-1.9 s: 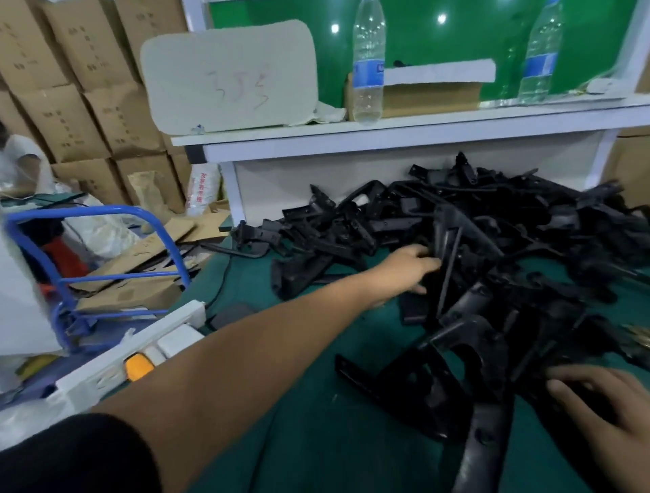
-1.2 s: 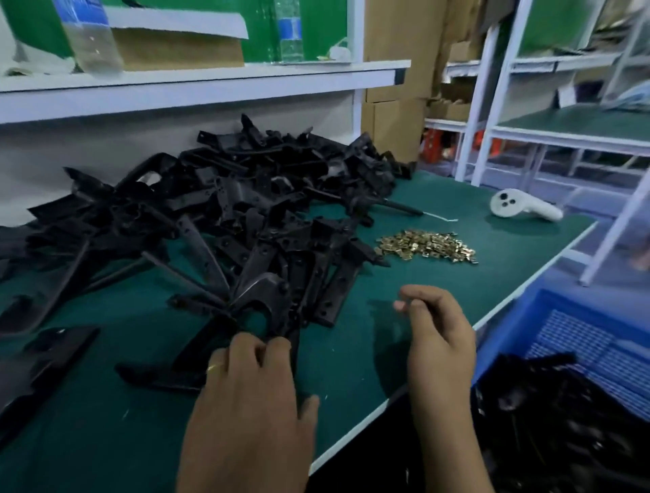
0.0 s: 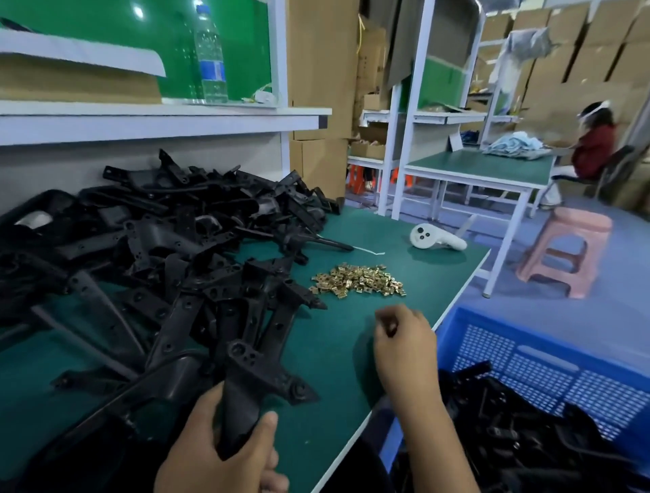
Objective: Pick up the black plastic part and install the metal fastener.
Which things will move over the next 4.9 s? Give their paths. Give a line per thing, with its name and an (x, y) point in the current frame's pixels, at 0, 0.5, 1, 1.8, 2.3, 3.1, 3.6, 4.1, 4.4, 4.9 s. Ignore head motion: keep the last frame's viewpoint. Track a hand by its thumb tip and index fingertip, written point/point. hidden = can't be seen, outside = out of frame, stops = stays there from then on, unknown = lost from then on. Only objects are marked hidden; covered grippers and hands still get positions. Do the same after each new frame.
black plastic bracket: (249, 386) (292, 395) (288, 424) (244, 408) (266, 409) (260, 430) (247, 388) (252, 387) (255, 392) (263, 387)
brass clip fastener: hidden hidden hidden (263, 384) (275, 379) (273, 384) (256, 376) stops
brass clip fastener: hidden hidden (336, 307) (336, 307) (336, 307) (336, 307) (336, 307) (336, 307) (329, 318) (313, 343)
left hand: (279, 419)/(252, 381) (297, 400)/(259, 360) (289, 437)/(261, 373) (259, 438)/(215, 362) (273, 469)/(246, 370) (277, 435)/(258, 361) (265, 432)/(245, 365) (276, 429)/(243, 357) (277, 424)/(244, 354) (268, 422)/(235, 351)
right hand: (381, 321)/(376, 314) (346, 297)/(344, 295) (344, 326)/(353, 324) (264, 399)/(263, 411) (271, 388)/(269, 390) (276, 368)/(279, 393) (298, 365)/(261, 387) (307, 374)/(285, 388) (336, 305)/(342, 302) (319, 341)/(314, 332)

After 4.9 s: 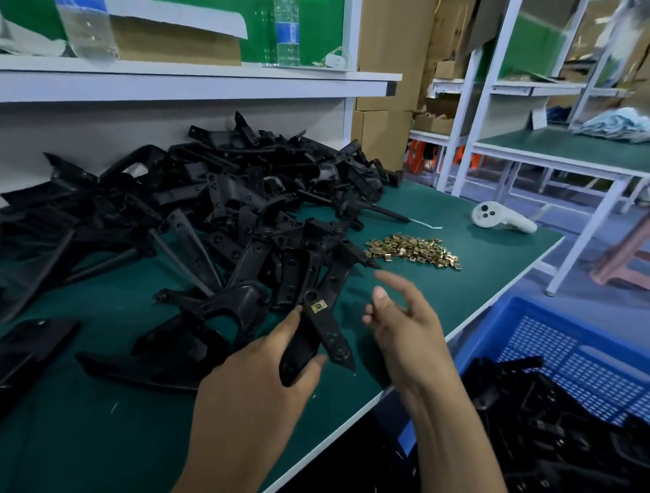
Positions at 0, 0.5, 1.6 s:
brass clip fastener: (368, 293) (346, 318) (347, 332)
left hand: (327, 345)/(301, 285) (323, 353)/(298, 295) (325, 364)/(309, 303)
right hand: (373, 292)/(370, 283) (352, 311)/(344, 317) (357, 325)/(353, 332)

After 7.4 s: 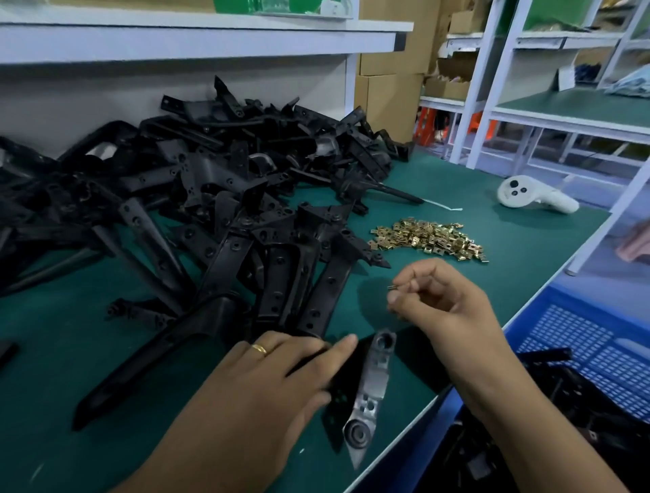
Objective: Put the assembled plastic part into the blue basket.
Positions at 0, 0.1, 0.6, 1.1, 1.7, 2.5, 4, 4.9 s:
black plastic bracket: (364, 386) (361, 371) (316, 330) (321, 341) (328, 347) (340, 360) (349, 366) (324, 337)
brass clip fastener: (392, 288) (386, 291) (348, 313) (346, 306) (351, 318) (357, 332) (363, 341) (334, 314)
brass clip fastener: hidden hidden hidden hidden hidden hidden (404, 277) (356, 319)
left hand: (336, 401)/(361, 334) (319, 393)/(351, 312) (301, 358)/(303, 284) (300, 374)/(314, 293) (305, 368)/(331, 301) (321, 372)/(353, 322) (319, 385)/(337, 321) (296, 370)/(320, 299)
right hand: (387, 298)/(396, 288) (382, 298)/(390, 281) (354, 323)/(351, 305) (357, 317)/(340, 313) (354, 319)/(352, 320) (366, 339)/(355, 316) (423, 274)/(415, 273) (359, 320)/(360, 320)

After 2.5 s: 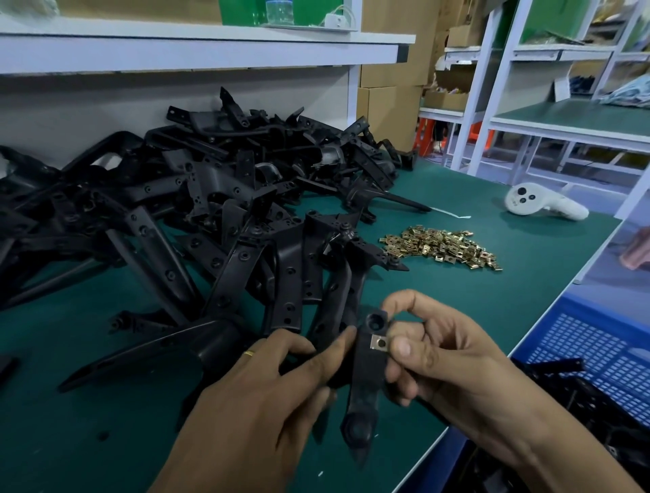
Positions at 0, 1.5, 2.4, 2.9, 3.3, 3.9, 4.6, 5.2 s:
black plastic bracket: (362, 374) (368, 380) (345, 350) (340, 348) (342, 344) (321, 319) stops
brass clip fastener: (379, 344) (382, 354) (354, 325) (348, 320) (350, 318) (328, 294) stops
brass clip fastener: hidden (417, 286) (371, 330) (360, 329) (364, 316) (351, 324) (376, 334) (414, 322)
left hand: (340, 388)/(374, 333) (338, 401)/(353, 332) (315, 386)/(338, 309) (318, 365)/(324, 297) (313, 370)/(322, 307) (293, 350)/(291, 285) (293, 347)/(288, 284) (292, 341)/(286, 280)
right hand: (390, 352)/(374, 327) (436, 283)/(428, 281) (376, 331)/(377, 331) (369, 333)/(366, 329) (371, 323)/(366, 321) (356, 322)/(347, 331) (381, 329)/(373, 339) (415, 322)/(410, 328)

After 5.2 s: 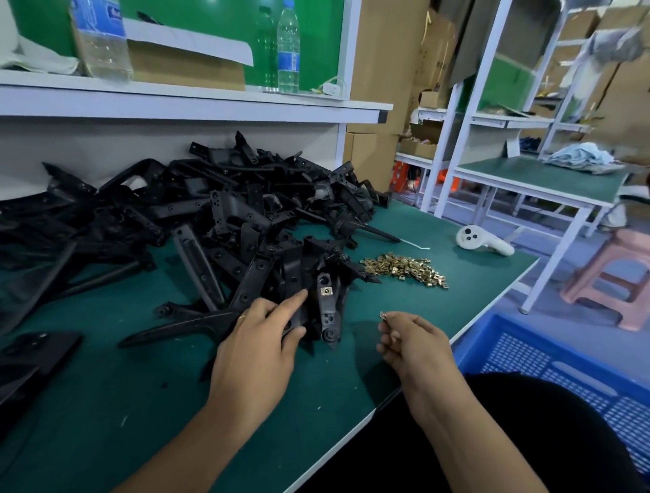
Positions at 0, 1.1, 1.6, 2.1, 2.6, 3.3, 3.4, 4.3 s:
brass clip fastener: (383, 316) (347, 325) (343, 328) (341, 328) (342, 328) (338, 325) stops
left hand: (301, 323)/(298, 282) (312, 332)/(314, 287) (307, 335)/(310, 289) (308, 337)/(313, 292) (306, 336)/(313, 291) (307, 336)/(317, 295) (306, 334)/(316, 293) (302, 337)/(309, 293)
right hand: (384, 315)/(380, 319) (355, 320)/(347, 326) (349, 323)/(343, 328) (350, 324)/(344, 326) (352, 325)/(346, 328) (347, 322)/(344, 325) stops

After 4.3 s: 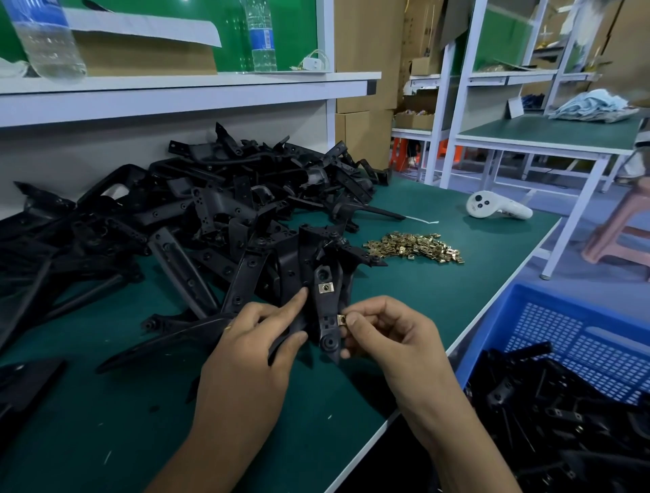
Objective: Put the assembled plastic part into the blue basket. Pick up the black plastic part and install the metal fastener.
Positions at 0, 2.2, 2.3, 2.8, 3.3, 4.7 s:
black plastic bracket: hidden (335, 298) (335, 298) (321, 315) (311, 342) (337, 333)
left hand: (303, 337)/(304, 286) (286, 332)/(284, 317) (310, 352)/(314, 319) (331, 364)/(325, 364) (310, 373)/(312, 346) (314, 362)/(325, 316)
right hand: (351, 318)/(346, 321) (445, 302)/(433, 306) (428, 302)/(425, 305) (375, 272)/(390, 257) (413, 264)/(416, 267) (373, 317)/(372, 313)

